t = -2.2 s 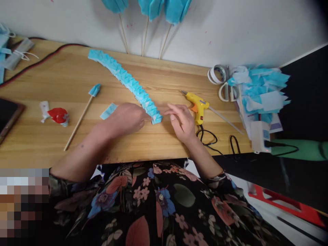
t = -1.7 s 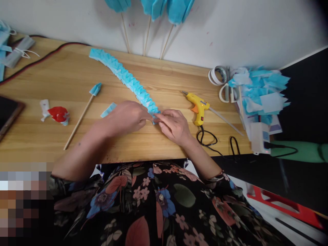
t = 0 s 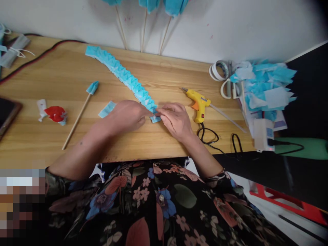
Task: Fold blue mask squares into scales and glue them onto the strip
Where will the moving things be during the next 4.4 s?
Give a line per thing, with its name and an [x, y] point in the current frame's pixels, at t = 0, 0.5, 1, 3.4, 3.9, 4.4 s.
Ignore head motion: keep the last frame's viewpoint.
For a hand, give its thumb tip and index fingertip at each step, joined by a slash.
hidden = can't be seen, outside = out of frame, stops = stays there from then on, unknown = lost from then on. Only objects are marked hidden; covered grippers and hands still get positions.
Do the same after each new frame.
long blue strip of folded scales: [126, 77] [126, 77] [126, 77] [126, 77] [139, 86] [124, 70]
left hand: [141, 114]/[151, 116] [140, 116]/[151, 117] [141, 114]/[152, 114] [85, 15]/[87, 18] [95, 51]/[93, 57] [68, 12]/[68, 14]
right hand: [160, 116]/[153, 111] [160, 119]/[151, 112] [164, 120]/[157, 117] [178, 113]/[171, 109] [181, 111]/[174, 105] [179, 111]/[171, 106]

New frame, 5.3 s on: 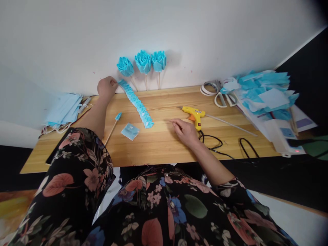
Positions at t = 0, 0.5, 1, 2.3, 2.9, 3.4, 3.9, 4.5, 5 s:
long blue strip of folded scales: [137, 103] [131, 97] [130, 96] hidden [138, 87] [147, 74] [146, 79] [139, 83] [140, 85]
left hand: [117, 83]/[117, 83] [111, 68]/[112, 67] [111, 77]/[112, 79] unknown
right hand: [174, 124]/[168, 122] [174, 124]/[169, 122] [174, 124]/[169, 122] [174, 124]/[169, 123] [174, 122]/[170, 119] [154, 115]/[152, 105] [152, 113]/[150, 118] [149, 111]/[151, 114] [151, 108]/[147, 108]

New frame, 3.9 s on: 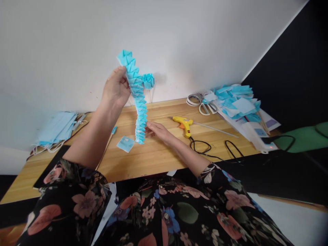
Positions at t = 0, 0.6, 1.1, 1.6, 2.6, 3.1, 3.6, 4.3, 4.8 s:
long blue strip of folded scales: [138, 96] [133, 99] [133, 100] [133, 97] [131, 94] stops
blue mask square: [126, 143] [126, 143] [126, 143] [126, 143] [126, 143] [126, 143] [124, 144] [136, 130] [147, 116]
left hand: [122, 64]/[125, 71] [120, 75]/[114, 75] [120, 77]/[114, 64] [121, 68]/[114, 61] unknown
right hand: [145, 124]/[144, 129] [143, 123]/[144, 125] [145, 120]/[141, 120] [146, 119]/[141, 116] [149, 116]/[145, 114] [151, 114]/[147, 112] [129, 148]/[130, 148] [148, 131]/[143, 129] [159, 113]/[157, 114]

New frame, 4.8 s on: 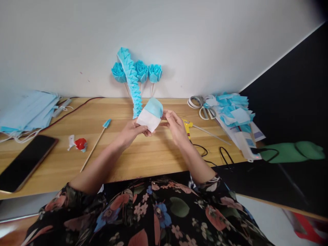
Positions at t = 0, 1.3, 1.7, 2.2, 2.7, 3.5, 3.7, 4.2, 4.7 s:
blue mask square: [151, 114] [143, 122] [148, 129] [150, 127] [151, 125] [149, 127] stops
thin wooden toothpick: hidden hidden [154, 120] [156, 116] [154, 116] [147, 119] [147, 119] hidden hidden
left hand: [151, 129]/[151, 128] [145, 121]/[143, 127] [151, 127]/[144, 135] [149, 125]/[144, 132] [150, 129]/[148, 132] [148, 130]/[150, 130] stops
right hand: [165, 113]/[161, 113] [156, 129]/[149, 128] [160, 121]/[156, 116] [156, 122]/[156, 116] [155, 124]/[155, 116] [153, 128]/[150, 120] stops

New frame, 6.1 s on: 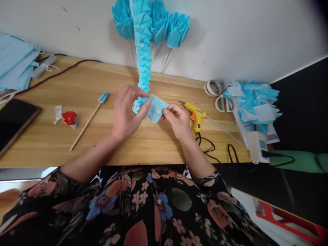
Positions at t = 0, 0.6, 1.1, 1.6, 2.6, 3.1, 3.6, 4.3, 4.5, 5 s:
blue mask square: [156, 109] [162, 104] [162, 107] [163, 106] [160, 104] [162, 107] [159, 108] [156, 108] stops
left hand: [150, 103]/[149, 100] [157, 112]/[156, 112] [153, 112]/[156, 114] [157, 110]/[155, 113] [152, 112]/[151, 115] [155, 113]/[152, 114] [158, 111]/[156, 113] [158, 113]/[153, 116] stops

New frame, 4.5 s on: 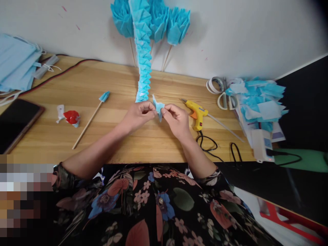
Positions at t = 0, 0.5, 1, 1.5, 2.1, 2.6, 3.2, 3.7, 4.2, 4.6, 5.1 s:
blue mask square: [158, 108] [157, 108] [161, 108] [159, 107] [161, 110] [164, 110] [161, 110] [164, 109] [144, 125] stops
left hand: [157, 114]/[153, 116] [158, 112]/[152, 115] [159, 106]/[156, 115] [159, 113]/[155, 115] [158, 114]/[154, 115] [161, 113]/[159, 115] [159, 113]/[156, 114] [157, 110]/[153, 112] [147, 94]/[142, 100] [160, 108]/[154, 110] [162, 111]/[155, 114]
right hand: [161, 109]/[161, 116] [163, 106]/[159, 112] [163, 108]/[167, 116] [162, 109]/[166, 118] [168, 103]/[164, 115] [165, 106]/[165, 112] [161, 109]/[161, 114] [166, 104]/[165, 111] [162, 108]/[161, 99] [159, 112]/[157, 103] [159, 111]/[159, 112]

